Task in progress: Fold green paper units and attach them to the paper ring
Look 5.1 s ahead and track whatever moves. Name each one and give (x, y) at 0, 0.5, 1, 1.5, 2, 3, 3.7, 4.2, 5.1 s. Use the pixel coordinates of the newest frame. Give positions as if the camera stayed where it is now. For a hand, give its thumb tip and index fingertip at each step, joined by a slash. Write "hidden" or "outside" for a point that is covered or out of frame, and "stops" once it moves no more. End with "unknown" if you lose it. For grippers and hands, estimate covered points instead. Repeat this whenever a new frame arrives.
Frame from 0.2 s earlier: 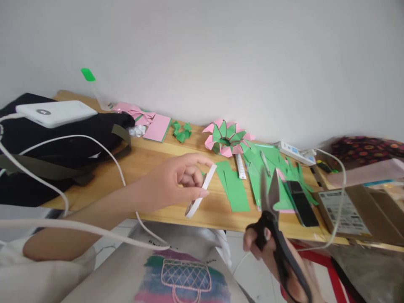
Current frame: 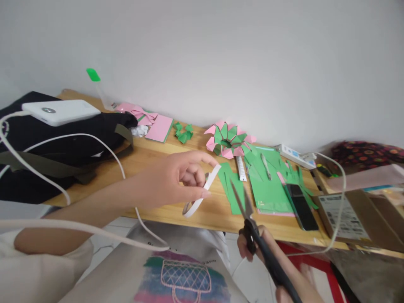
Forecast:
thin white tape roll: (196, 195) (195, 207) (194, 208) (181, 188) (152, 168) (146, 166) stops
black-handled scissors: (254, 236) (255, 238) (256, 236) (259, 218) (276, 194) (270, 191) stops
small white tape piece: hidden hidden hidden (202, 163) (207, 167) (217, 174) (216, 178) (215, 183) (207, 162)
left hand: (208, 192)/(219, 172) (210, 207)/(224, 184) (207, 210)/(223, 188) (183, 187)/(200, 165) (161, 169)/(165, 162) (216, 182)/(221, 175) (215, 186)/(221, 180) (209, 188)/(217, 179) (188, 177)/(193, 173)
right hand: (285, 296)/(250, 247) (265, 266)/(264, 249) (263, 259)/(275, 251) (263, 228)/(271, 228) (274, 200)/(281, 198) (226, 175)/(222, 173) (222, 182)/(219, 185) (218, 186)/(217, 188) (210, 176)/(207, 163)

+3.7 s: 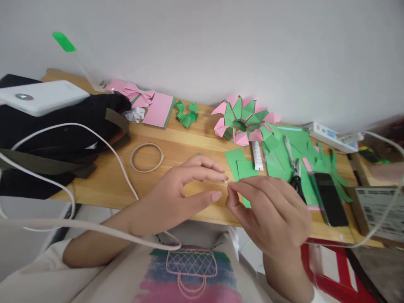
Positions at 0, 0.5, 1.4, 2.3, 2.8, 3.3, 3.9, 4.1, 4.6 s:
folded green paper unit: (209, 170) (209, 170) (206, 161) stops
small white tape piece: (226, 181) (224, 184) (216, 150) stops
left hand: (223, 193)/(232, 184) (216, 192)/(227, 181) (193, 168)/(199, 164) (197, 164)/(198, 170) (195, 167)/(202, 170) (197, 169)/(203, 170) (198, 168)/(205, 170) (198, 166)/(205, 168) (198, 164)/(199, 164)
right hand: (234, 185)/(230, 191) (229, 187)/(227, 191) (219, 167)/(216, 152) (216, 165)/(212, 147) (215, 165)/(212, 147) (217, 167)/(212, 148) (218, 170)/(213, 148) stops

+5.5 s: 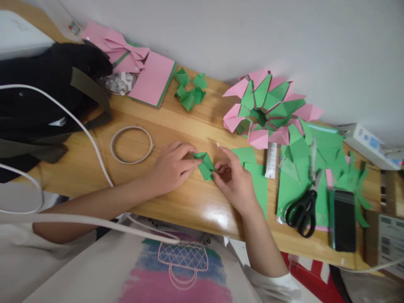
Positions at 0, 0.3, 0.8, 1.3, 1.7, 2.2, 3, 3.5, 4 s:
folded green paper unit: (205, 166) (206, 166) (212, 167) (222, 207) (212, 253) (213, 289) (219, 227) (246, 179) (268, 134)
small white tape piece: (218, 144) (221, 144) (258, 155) (268, 176) hidden hidden (310, 202) (350, 127) hidden
left hand: (195, 164)/(201, 164) (196, 163)/(199, 164) (204, 172)/(198, 165) (184, 217)/(201, 205) (194, 267)/(199, 241) (175, 262)/(187, 281) (195, 235)/(194, 196) (220, 183)/(203, 188) (238, 140)/(219, 154)
right hand: (216, 173)/(217, 148) (219, 170)/(220, 147) (228, 177)/(259, 159) (245, 210)/(268, 180) unknown

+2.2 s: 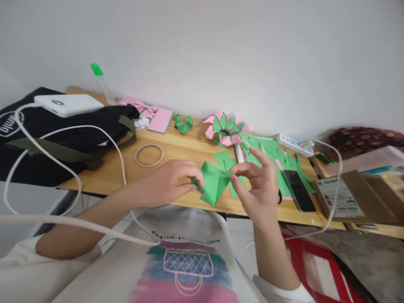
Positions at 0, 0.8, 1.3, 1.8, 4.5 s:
folded green paper unit: (213, 182) (212, 166) (218, 143) (218, 120) (229, 133)
small white tape piece: (247, 145) (243, 145) (245, 120) (232, 90) (256, 125)
left hand: (194, 183)/(201, 191) (201, 164)/(198, 151) (208, 142)/(201, 148) (210, 124)/(205, 134) (212, 142)/(222, 138)
right hand: (232, 174)/(248, 149) (228, 168)/(242, 150) (234, 139)/(246, 124) (224, 121)/(230, 86) (227, 148)/(257, 118)

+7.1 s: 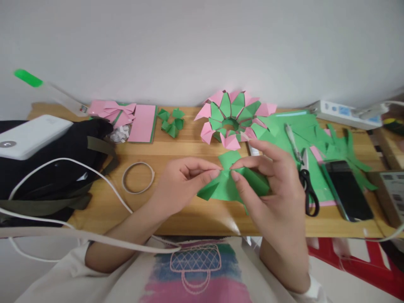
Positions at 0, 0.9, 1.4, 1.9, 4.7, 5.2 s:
folded green paper unit: (228, 179) (215, 195) (208, 158) (213, 173) (232, 218) (219, 199)
small white tape piece: (246, 136) (228, 174) (219, 161) (255, 129) hidden (272, 162)
left hand: (221, 173)/(222, 172) (216, 179)/(217, 169) (208, 177)/(222, 171) (204, 202)/(219, 167) (218, 201)/(237, 182) (216, 194)/(230, 176)
right hand: (237, 175)/(249, 140) (240, 204)/(230, 180) (204, 206)/(216, 172) (232, 178)/(258, 137) unknown

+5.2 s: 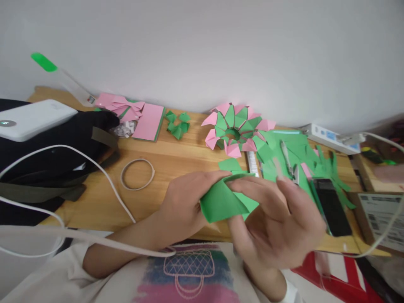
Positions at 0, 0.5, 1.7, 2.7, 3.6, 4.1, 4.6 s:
folded green paper unit: (226, 199) (217, 179) (219, 195) (225, 202) (222, 200) (219, 187) (226, 191)
small white tape piece: (278, 168) (254, 148) (258, 167) (261, 174) (260, 167) (255, 155) (248, 160)
left hand: (220, 195)/(236, 179) (221, 187)/(225, 186) (211, 193)/(234, 181) (223, 192)/(238, 177) (218, 194)/(235, 182) (221, 202)/(233, 179) (223, 181)/(231, 176)
right hand: (227, 206)/(286, 180) (230, 187)/(258, 153) (231, 201)/(268, 167) (230, 202)/(258, 164) (230, 200)/(261, 165) (232, 194)/(260, 159) (233, 196)/(250, 162)

